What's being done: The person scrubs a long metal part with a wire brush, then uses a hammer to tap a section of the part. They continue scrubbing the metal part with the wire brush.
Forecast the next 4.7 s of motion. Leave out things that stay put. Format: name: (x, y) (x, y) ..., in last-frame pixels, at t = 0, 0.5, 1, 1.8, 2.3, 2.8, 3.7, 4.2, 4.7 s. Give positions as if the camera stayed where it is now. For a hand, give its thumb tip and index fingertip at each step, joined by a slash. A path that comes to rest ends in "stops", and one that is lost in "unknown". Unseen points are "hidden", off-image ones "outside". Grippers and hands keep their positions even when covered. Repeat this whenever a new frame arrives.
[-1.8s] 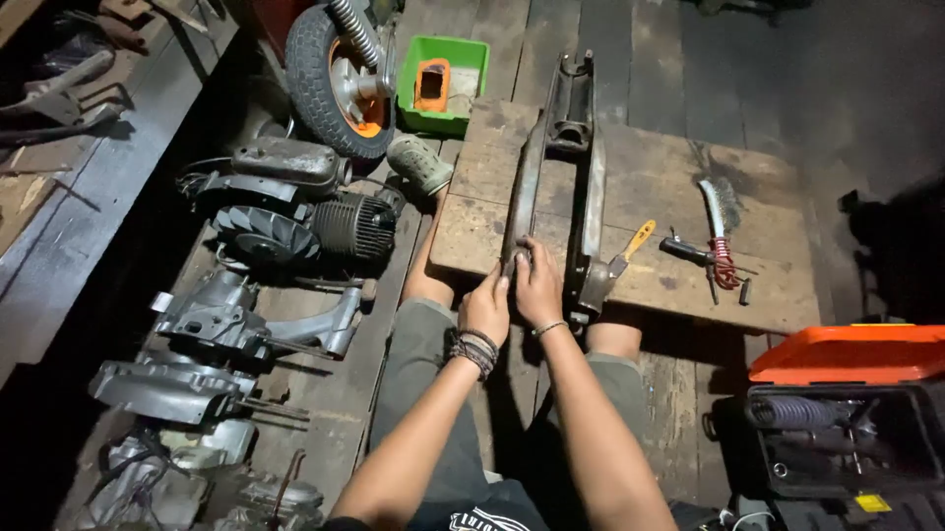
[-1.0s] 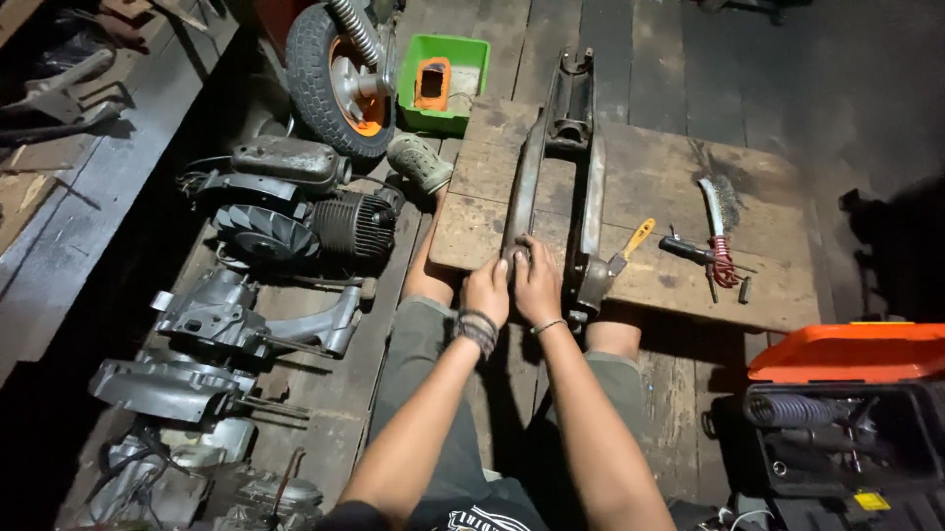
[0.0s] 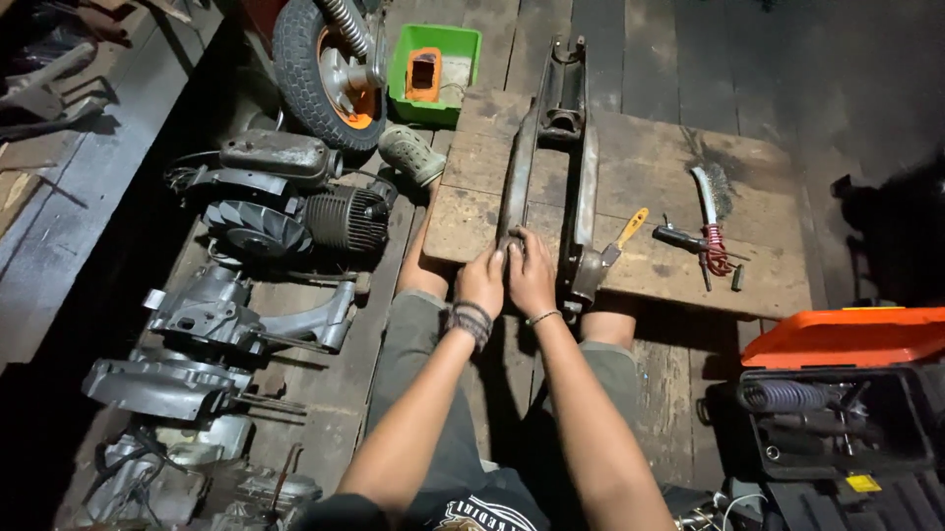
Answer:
dark flat metal plate: (502, 246) (504, 235) (502, 239) (502, 238) (502, 244) (490, 282) (489, 274) (489, 278) (492, 270)
left hand: (499, 249)/(496, 244) (506, 234)/(502, 245) (497, 240)/(496, 237) (498, 239)/(497, 238) (497, 248)/(496, 245) (486, 304)/(483, 292) (486, 288)/(482, 275) (485, 296)/(483, 280) (490, 277)/(486, 264)

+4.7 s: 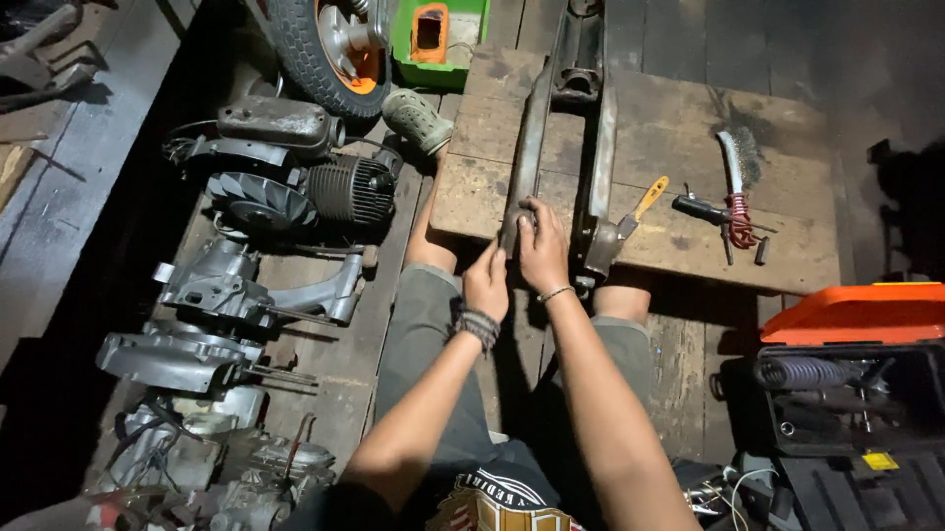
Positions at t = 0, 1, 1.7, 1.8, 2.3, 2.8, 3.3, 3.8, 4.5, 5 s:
dark flat metal plate: (503, 240) (510, 231) (510, 223) (513, 215) (500, 248) (574, 237) (587, 251) (591, 245) (579, 291) (636, 292)
left hand: (501, 248)/(497, 234) (508, 234)/(501, 223) (510, 232)/(504, 216) (509, 218)/(507, 206) (496, 268)/(495, 255) (567, 251)/(567, 238) (578, 272)/(576, 256) (587, 261)/(582, 240) (570, 316)/(572, 282) (589, 312)/(588, 283)
right hand: (522, 219)/(522, 203) (525, 219)/(524, 202) (525, 218)/(523, 203) (527, 217)/(525, 203) (526, 220)/(526, 203) (632, 250)/(642, 220) (606, 248)/(609, 220) (607, 248)/(609, 221) (576, 353)/(593, 320) (627, 331)/(642, 311)

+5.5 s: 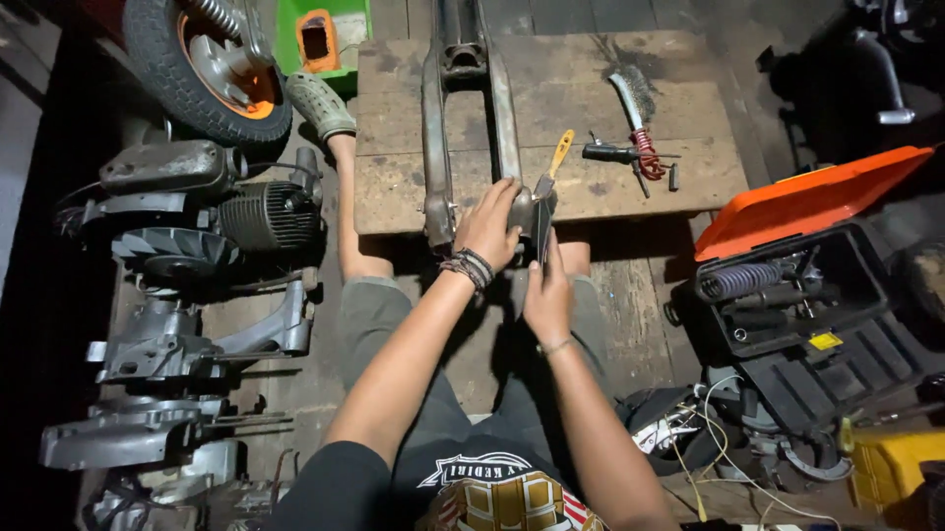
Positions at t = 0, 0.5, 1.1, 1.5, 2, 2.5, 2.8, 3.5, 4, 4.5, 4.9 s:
dark flat metal plate: (542, 232) (539, 230) (546, 232) (546, 222) (546, 234) (548, 217) (547, 213) (546, 209) (544, 201) (505, 262) (414, 247)
left hand: (518, 229)/(518, 185) (519, 228)/(520, 184) (515, 232)/(518, 185) (514, 235)/(518, 185) (513, 236)/(518, 184) (511, 233)/(517, 184) (513, 232)/(518, 183) (513, 234)/(519, 182) (507, 235)/(517, 185) (486, 261)/(478, 232) (426, 270)/(427, 267)
right hand: (536, 262)/(551, 225) (531, 267)/(547, 234) (540, 256)/(550, 240) (543, 238)/(538, 238) (536, 260)/(545, 245) (542, 241)/(552, 224) (543, 233)/(552, 217) (543, 236)/(540, 221) (539, 230)/(536, 215) (519, 296)/(514, 268) (445, 271)/(436, 265)

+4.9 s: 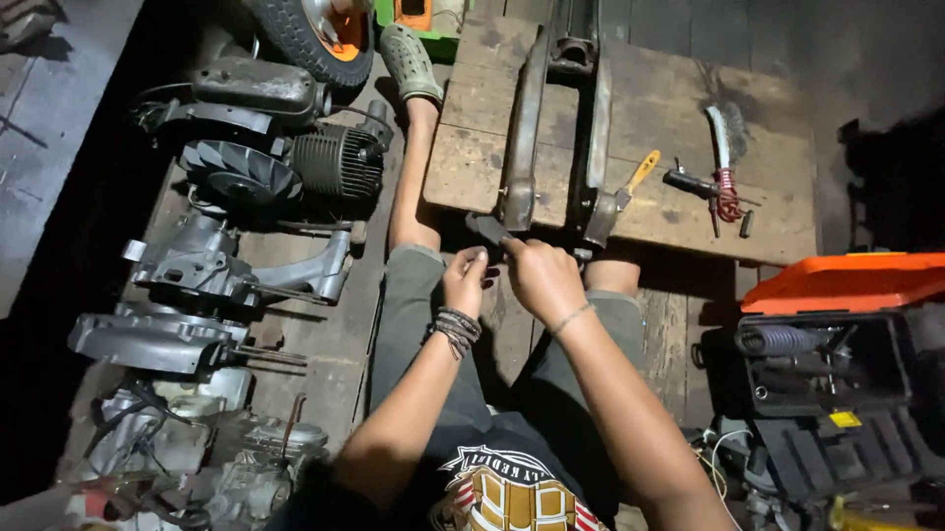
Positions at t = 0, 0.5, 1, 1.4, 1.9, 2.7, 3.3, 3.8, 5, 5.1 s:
dark flat metal plate: (490, 230) (477, 228) (496, 241) (488, 231) (477, 230) (492, 210) (505, 186) (520, 217) (543, 203) (543, 194)
left hand: (482, 255)/(483, 252) (475, 243)/(480, 235) (487, 231)/(487, 239) (483, 211)/(489, 222) (475, 211)/(471, 215) (493, 209)/(483, 224) (511, 190)/(495, 199) (528, 230)/(515, 241) (516, 219)/(519, 175) (516, 219)/(519, 177)
right hand: (515, 262)/(506, 253) (492, 244)/(494, 248) (534, 249)/(535, 228) (611, 199)/(615, 188) (605, 202)/(609, 190) (607, 205)/(610, 191) (609, 206)/(611, 194) (524, 280)/(549, 237) (534, 233)/(540, 218) (537, 224)/(543, 206)

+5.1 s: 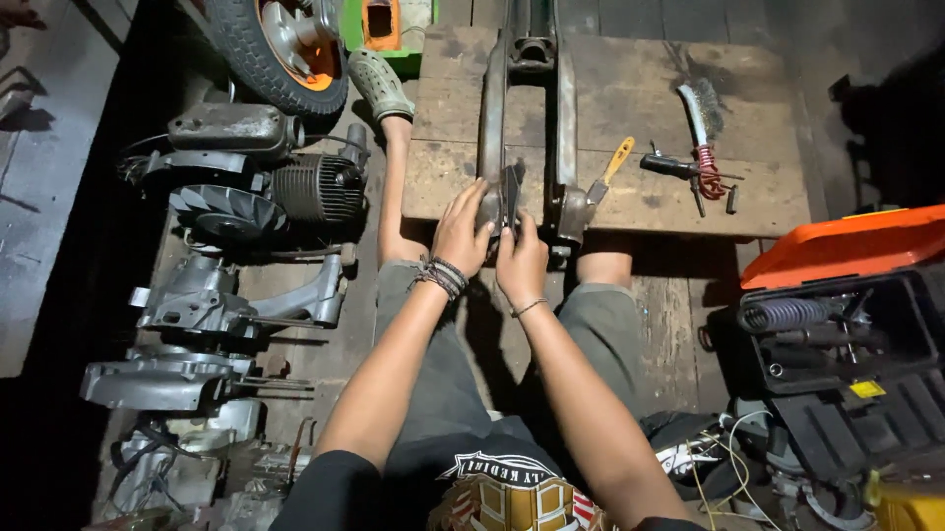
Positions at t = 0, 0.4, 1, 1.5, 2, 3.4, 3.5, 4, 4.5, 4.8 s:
dark flat metal plate: (511, 198) (538, 244) (549, 213) (544, 228) (554, 251) (572, 273) (593, 272) (710, 330) (787, 358) (861, 381)
left hand: (490, 225)/(487, 184) (497, 221)/(491, 183) (511, 218)/(509, 180) (505, 212)/(508, 181) (509, 218)/(508, 180) (526, 262)/(531, 231) (542, 282)/(548, 249) (660, 356)/(673, 329) (807, 352)/(813, 325) (847, 330)/(853, 308)
right hand: (509, 229)/(514, 210) (536, 280)/(545, 250) (539, 249)/(549, 233) (540, 264)/(546, 249) (579, 295)/(574, 266) (582, 310)/(591, 290) (598, 309)/(609, 293) (687, 367)/(698, 368) (763, 385)/(772, 387) (823, 409)/(833, 413)

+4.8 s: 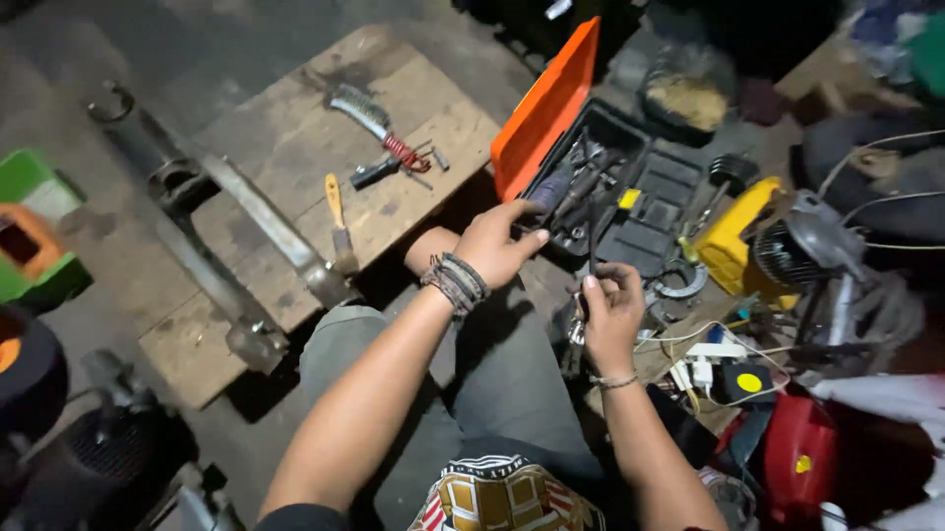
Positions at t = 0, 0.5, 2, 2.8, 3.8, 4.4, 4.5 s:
dark flat metal plate: (594, 239) (644, 215) (648, 165) (745, 255) (701, 115) (710, 177) (705, 172)
left hand: (545, 232)/(541, 208) (554, 237)/(555, 214) (566, 200)/(565, 186) (673, 254)/(678, 240) (532, 203)/(530, 177) (546, 253)/(540, 224) (546, 251)/(540, 223)
right hand: (591, 277)/(599, 272) (631, 258)/(642, 256) (636, 197)/(647, 191) (716, 292)/(737, 292) (692, 142)/(718, 139) (703, 202)/(722, 198) (700, 202)/(715, 197)

